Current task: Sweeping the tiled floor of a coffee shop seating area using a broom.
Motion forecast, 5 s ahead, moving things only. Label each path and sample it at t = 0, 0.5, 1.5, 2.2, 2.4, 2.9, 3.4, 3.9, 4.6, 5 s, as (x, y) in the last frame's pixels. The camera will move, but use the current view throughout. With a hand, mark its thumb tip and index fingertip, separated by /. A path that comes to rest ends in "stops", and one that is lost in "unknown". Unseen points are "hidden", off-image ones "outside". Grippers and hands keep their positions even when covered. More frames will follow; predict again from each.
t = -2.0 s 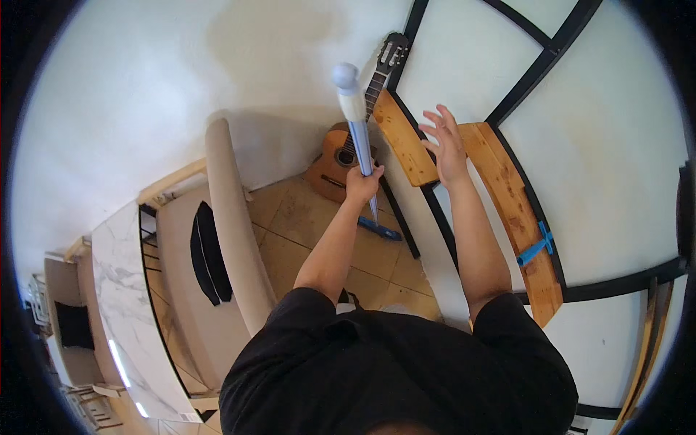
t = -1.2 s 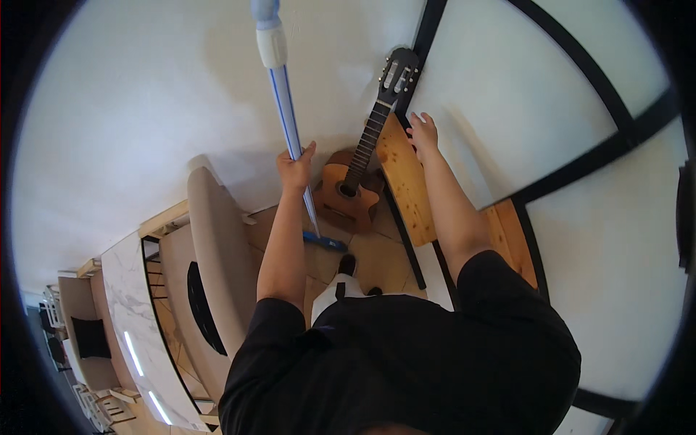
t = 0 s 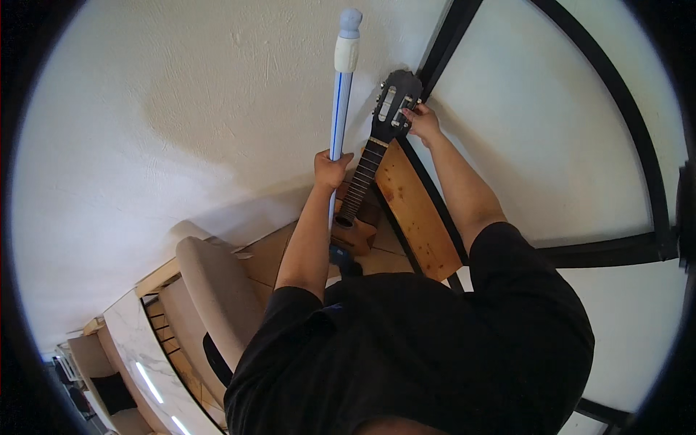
blue and white broom: (335, 159) (322, 171) (369, 315) (387, 393) (388, 402) (373, 373) (460, 423) (449, 421) outside outside
left hand: (351, 156)/(345, 165) (337, 167)/(331, 175) (390, 282)/(383, 273) (398, 360)/(394, 353) (399, 366)/(393, 357) (376, 345)/(374, 337) (456, 398)/(461, 392) (452, 383)/(453, 379) outside outside
right hand: (402, 112)/(406, 112) (395, 109)/(403, 106) (487, 374)/(483, 360) outside outside outside outside outside unknown

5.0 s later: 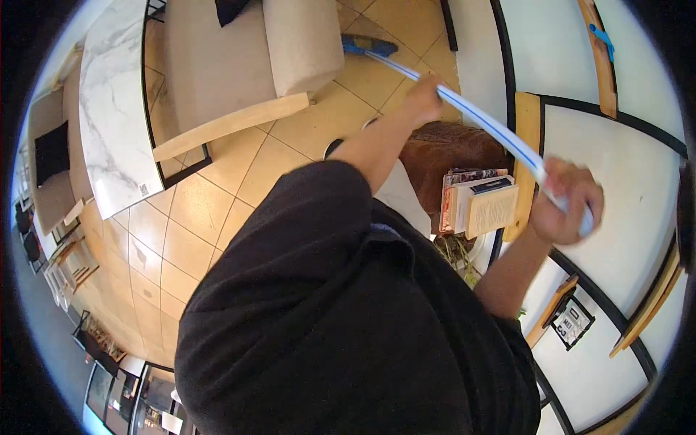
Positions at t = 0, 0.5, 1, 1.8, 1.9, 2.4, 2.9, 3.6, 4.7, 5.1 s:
blue and white broom: (445, 94) (443, 209) (393, 254) (509, 167) (508, 170) (479, 188) (401, 273) (373, 305) (291, 334) (345, 381)
left hand: (439, 97)/(444, 90) (448, 203)/(444, 193) (386, 234)/(385, 228) (492, 161)/(490, 158) (490, 171)/(488, 167) (468, 184)/(466, 179) (406, 241)/(405, 233) (364, 283)/(362, 271) (291, 305)/(291, 299) (346, 357)/(346, 350)
right hand: (581, 189)/(572, 189) (582, 309)/(571, 316) (523, 292)/(524, 290) (557, 250)/(559, 252) (566, 240)/(569, 240) (607, 276)/(600, 289) (510, 368)/(501, 372) (467, 363)/(464, 360) (356, 388)/(355, 389) outside

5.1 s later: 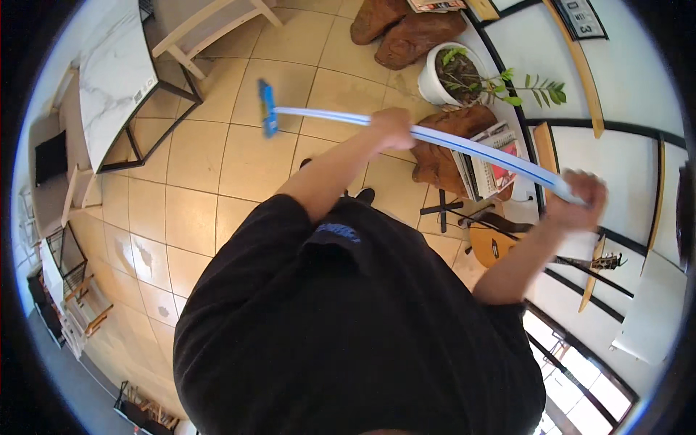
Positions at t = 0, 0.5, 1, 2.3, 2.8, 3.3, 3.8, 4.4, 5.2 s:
blue and white broom: (416, 132) (475, 152) (388, 151) (335, 189) (422, 309) (381, 290) (245, 276) (390, 366) (396, 338)
left hand: (401, 138)/(396, 132) (467, 154)/(468, 149) (376, 159)/(372, 156) (336, 186)/(338, 182) (416, 287)/(418, 284) (397, 281)/(395, 273) (253, 261)/(255, 255) (388, 340)/(388, 334) (395, 317)/(392, 314)
right hand: (597, 181)/(586, 190) (580, 215)/(574, 224) (529, 159)/(522, 168) (461, 255)/(456, 254) outside (456, 415)/(445, 416) (324, 314)/(322, 315) outside (477, 400)/(471, 403)

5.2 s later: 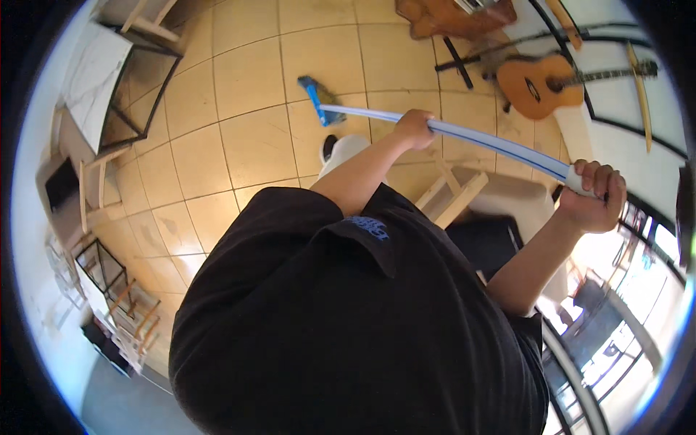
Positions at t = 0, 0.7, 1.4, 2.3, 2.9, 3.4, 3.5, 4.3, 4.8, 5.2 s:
blue and white broom: (437, 126) (271, 36) outside (271, 66) (221, 31) (453, 62) (487, 83) (338, 55) (225, 38) (346, 121)
left hand: (435, 131)/(428, 130) (284, 69)/(284, 69) outside (268, 69)/(270, 74) (220, 49)/(222, 52) (428, 64)/(428, 68) (458, 78)/(458, 83) (301, 67)/(301, 71) (233, 49)/(232, 54) (348, 114)/(350, 115)
right hand: (614, 181)/(609, 189) outside unknown

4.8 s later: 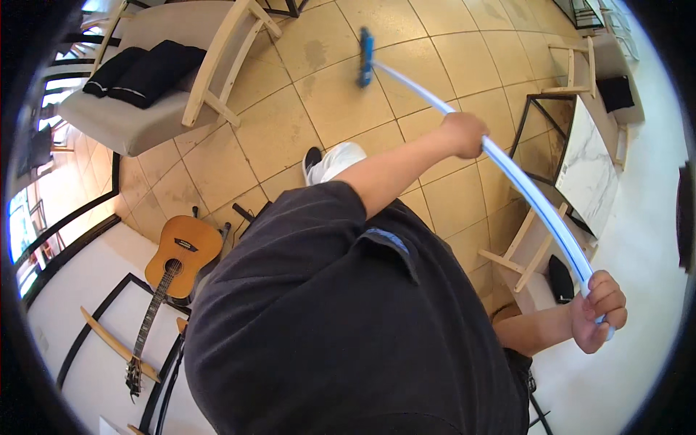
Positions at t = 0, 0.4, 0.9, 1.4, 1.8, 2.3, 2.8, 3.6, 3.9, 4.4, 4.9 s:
blue and white broom: (487, 146) (353, 91) (444, 3) outside outside outside outside outside outside outside outside
left hand: (471, 149)/(471, 145) (345, 110)/(343, 110) (438, 43)/(435, 42) (447, 26)/(435, 20) (393, 20)/(392, 21) outside outside outside outside outside outside
right hand: (597, 325)/(596, 318) (509, 101)/(506, 101) outside outside (589, 20)/(561, 48) unknown

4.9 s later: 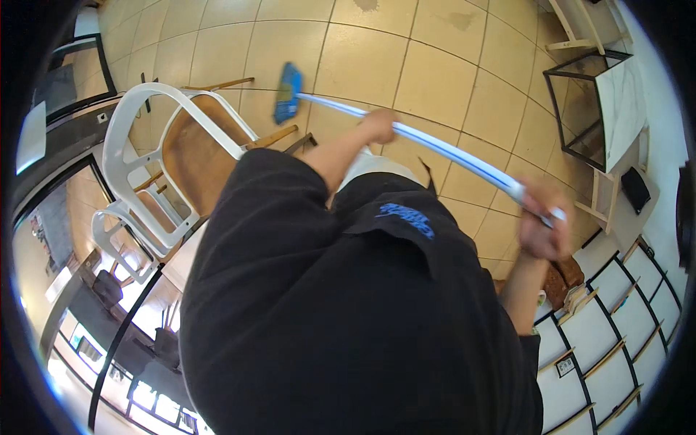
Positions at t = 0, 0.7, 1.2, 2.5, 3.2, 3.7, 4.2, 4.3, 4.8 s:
blue and white broom: (401, 129) (515, 133) (385, 111) (534, 277) (469, 336) (502, 234) (532, 257) (531, 290) (542, 315)
left hand: (389, 136)/(390, 133) (508, 144)/(506, 139) (382, 122)/(379, 113) (517, 251)/(518, 245) (452, 327)/(454, 326) (478, 210)/(484, 205) (508, 238)/(509, 231) (511, 274)/(513, 269) (522, 305)/(523, 304)
right hand: (556, 226)/(545, 212) (568, 331)/(575, 313) (556, 245)/(539, 232) (512, 398)/(514, 386) (480, 419)/(470, 419) (511, 332)/(503, 330) (530, 356)/(528, 352) (526, 388)/(522, 385) (553, 376)/(546, 375)

